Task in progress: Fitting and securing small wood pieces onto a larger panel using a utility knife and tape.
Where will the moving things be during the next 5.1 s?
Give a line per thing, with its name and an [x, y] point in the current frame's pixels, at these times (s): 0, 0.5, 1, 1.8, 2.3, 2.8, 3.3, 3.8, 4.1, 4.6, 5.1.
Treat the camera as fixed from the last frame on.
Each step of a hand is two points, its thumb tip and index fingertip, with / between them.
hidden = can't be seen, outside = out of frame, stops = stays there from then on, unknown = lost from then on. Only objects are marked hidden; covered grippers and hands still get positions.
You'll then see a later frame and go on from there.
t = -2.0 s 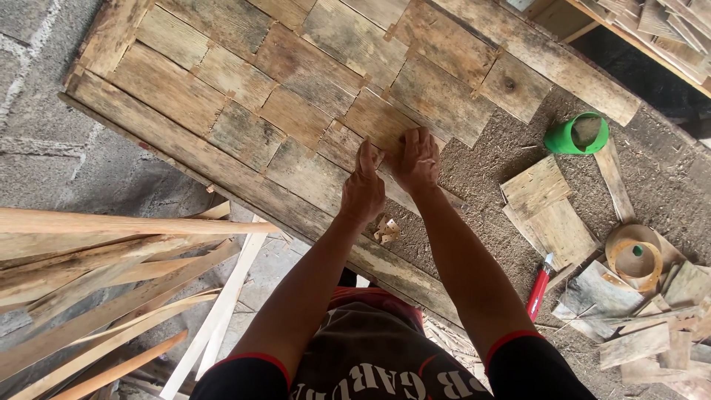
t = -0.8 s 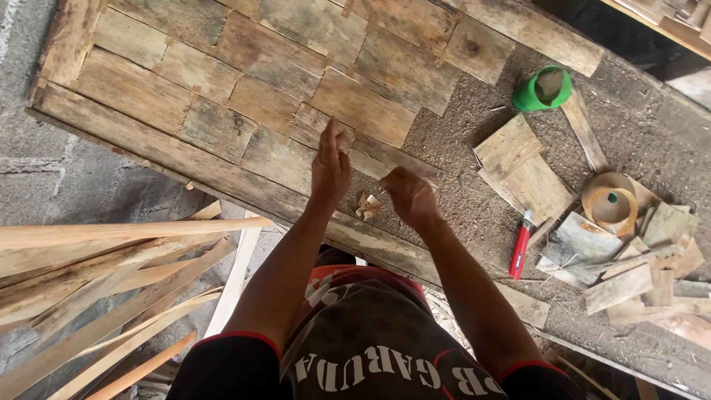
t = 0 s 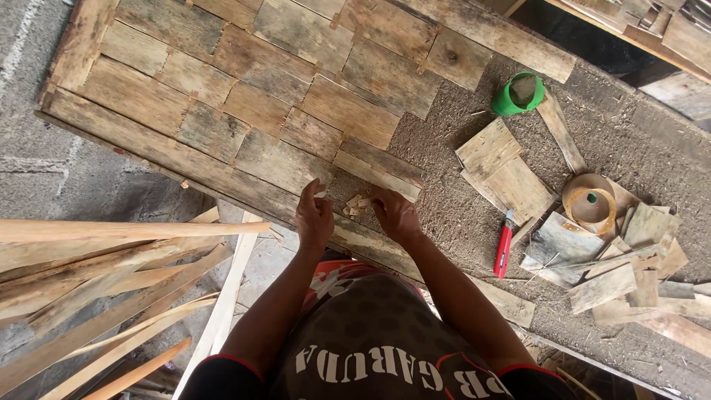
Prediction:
small strip of brown tape: hidden hidden [383, 199] [404, 194] [455, 175] [514, 132] [533, 93] [527, 93] [539, 92] [539, 90] [538, 84]
bunch of brown tape bits: [355, 206] [356, 206] hidden hidden [340, 199] stops
left hand: [325, 198]/[317, 179] [334, 207]/[334, 195] [380, 199]/[378, 198] [389, 181]/[388, 182] [451, 168]/[450, 168] [507, 125]/[506, 126] [517, 89]/[504, 81] [527, 88]/[492, 83] [526, 86]/[498, 78] [530, 88]/[530, 60] [530, 80]/[534, 64]
right hand: [372, 202]/[372, 200] [366, 208]/[368, 202] [393, 196]/[391, 200] [415, 208]/[413, 203] [457, 179]/[457, 176] [519, 136]/[519, 135] [546, 97]/[562, 90] [540, 95]/[559, 87] [557, 98]/[577, 92] [550, 92]/[570, 83] [567, 88]/[577, 78]

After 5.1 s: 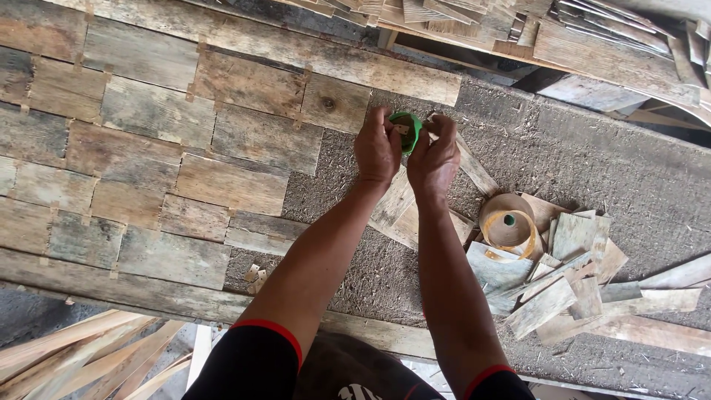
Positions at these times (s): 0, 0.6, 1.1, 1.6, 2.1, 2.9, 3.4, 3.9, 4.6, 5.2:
small strip of brown tape: [401, 129] [391, 133] [314, 231] [235, 290] [197, 294] [182, 256] [183, 252] [183, 253] [186, 252] [173, 259]
left hand: [393, 126]/[388, 110] [384, 131]/[377, 119] [315, 229]/[300, 220] [237, 292]/[225, 286] [193, 311]/[191, 305] [183, 291]/[176, 277] [193, 279]/[185, 263] [197, 282]/[185, 263] [196, 290]/[179, 268] [184, 293]/[156, 270]
right hand: [427, 129]/[434, 118] [421, 126]/[424, 126] [318, 227]/[319, 224] [239, 292]/[243, 288] [200, 290]/[205, 287] [186, 246]/[195, 239] [182, 246]/[192, 238] [185, 248]/[192, 240] [184, 239]/[193, 231] [170, 252]/[178, 242]

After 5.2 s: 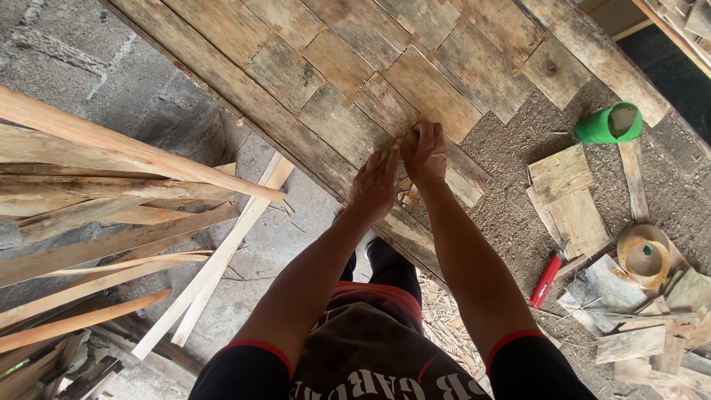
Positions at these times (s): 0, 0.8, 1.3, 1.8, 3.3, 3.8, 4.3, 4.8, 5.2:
bunch of brown tape bits: [408, 193] [408, 193] [408, 193] [408, 193] [403, 209] [402, 202] [407, 201] [419, 150] [434, 126]
left hand: [389, 177]/[394, 142] [369, 175]/[359, 135] [340, 193]/[340, 197] [296, 320]/[318, 342] [397, 209]/[406, 195] [398, 206]/[403, 197] [407, 207]/[410, 195] [427, 144]/[428, 148] [441, 119]/[438, 121]
right hand: [401, 135]/[416, 131] [396, 151]/[415, 130] [456, 189]/[451, 195] [429, 348]/[423, 352] [431, 239]/[430, 222] [420, 220]/[424, 204] [422, 219]/[426, 202] [445, 230]/[449, 217] [451, 239]/[455, 226]

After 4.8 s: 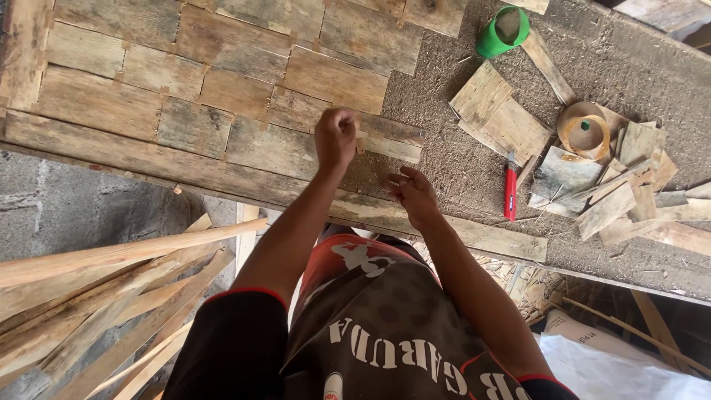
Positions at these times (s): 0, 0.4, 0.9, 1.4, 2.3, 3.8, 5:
red utility knife: [510, 188] [510, 188] [510, 188] [510, 188] [510, 188] [514, 186] [559, 190]
brown tape roll: [584, 130] [584, 130] [584, 130] [584, 130] [584, 130] [584, 130] [599, 135]
gray-white wood veneer piece: [564, 177] [564, 177] [564, 177] [564, 177] [564, 177] [564, 177] [593, 177]
pile of wood veneer scraps: [629, 184] [629, 184] [629, 184] [629, 184] [629, 184] [629, 184] [648, 190]
bunch of brown tape bits: [348, 122] [351, 94] [351, 93] [348, 88] [360, 87] stops
left hand: [348, 116]/[351, 118] [349, 88]/[347, 91] [347, 86]/[345, 82] [341, 82]/[339, 75] [360, 151]/[359, 135] [371, 181]/[369, 177] [411, 221]/[407, 204]
right hand: [401, 181]/[400, 168] [410, 185]/[409, 173] [413, 190]/[413, 177] [414, 191]/[415, 179] [410, 190]/[408, 179] [506, 196]/[528, 189] [530, 190]/[551, 166]

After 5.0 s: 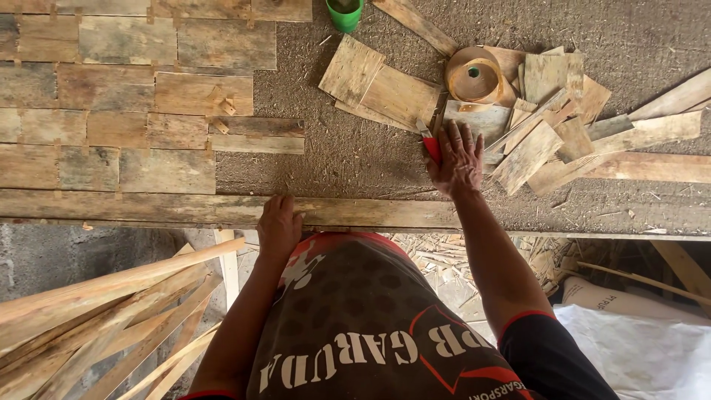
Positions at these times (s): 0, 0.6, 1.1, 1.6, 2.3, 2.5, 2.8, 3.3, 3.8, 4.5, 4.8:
red utility knife: [431, 147] [450, 142] [484, 123] [489, 146] stops
brown tape roll: [474, 76] [480, 72] [512, 53] [497, 66] stops
large rectangular wood veneer piece: [398, 96] [398, 96] [398, 96] [387, 96] [428, 65] [439, 58] [443, 70] [446, 78] [426, 128] [352, 135] [305, 155]
small square wood veneer piece: [351, 70] [351, 70] [351, 70] [351, 70] [365, 61] [367, 71] stops
gray-white wood veneer piece: [480, 122] [492, 117] [529, 100] [517, 116] stops
pile of wood veneer scraps: [550, 120] [563, 111] [591, 93] [578, 115] stops
left hand: [301, 213]/[292, 197] [299, 212]/[289, 200] [296, 213]/[285, 198] [300, 219]/[282, 197] [299, 221]/[276, 196] [297, 220]/[273, 196] [296, 220]/[272, 196] [286, 195]/[250, 178] [301, 171]/[262, 153] [304, 206]/[268, 187] [303, 223]/[282, 202]
right hand: [425, 153]/[442, 123] [451, 153]/[459, 123] [487, 134]/[492, 107] [402, 128]/[422, 79] [451, 99]/[466, 68] [479, 92]/[480, 83] [480, 110]/[480, 104] [476, 127]/[479, 120] [458, 171]/[463, 164] [393, 165]/[395, 154] [352, 159]/[354, 148]

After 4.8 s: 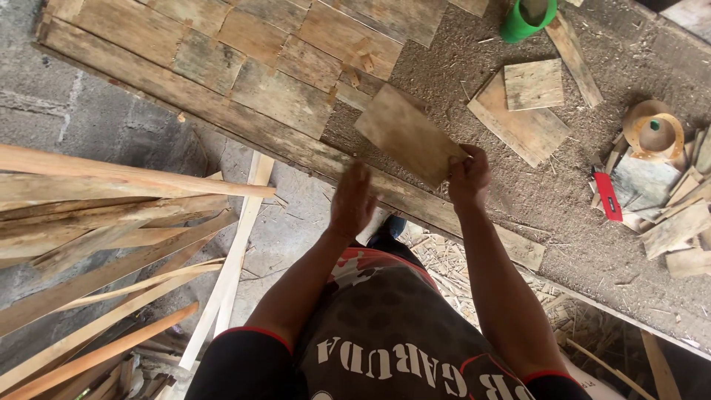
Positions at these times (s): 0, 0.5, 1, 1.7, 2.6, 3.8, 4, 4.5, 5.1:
large rectangular wood veneer piece: [409, 136] [379, 134] [378, 136] [378, 137] [378, 139] stops
left hand: [384, 199]/[375, 171] [360, 182]/[342, 154] [361, 180]/[343, 151] [362, 180]/[345, 151] [363, 181]/[350, 152] [401, 137]/[371, 107] [400, 136]/[368, 107] [396, 132]/[368, 107] [396, 131]/[368, 105]
right hand: [455, 157]/[461, 148] [424, 142]/[430, 131] [420, 145]/[425, 134] [426, 154]/[433, 149] [419, 158]/[433, 146] [437, 138]/[437, 137] [434, 128]/[432, 133] [431, 126]/[430, 131] [433, 125]/[430, 128]

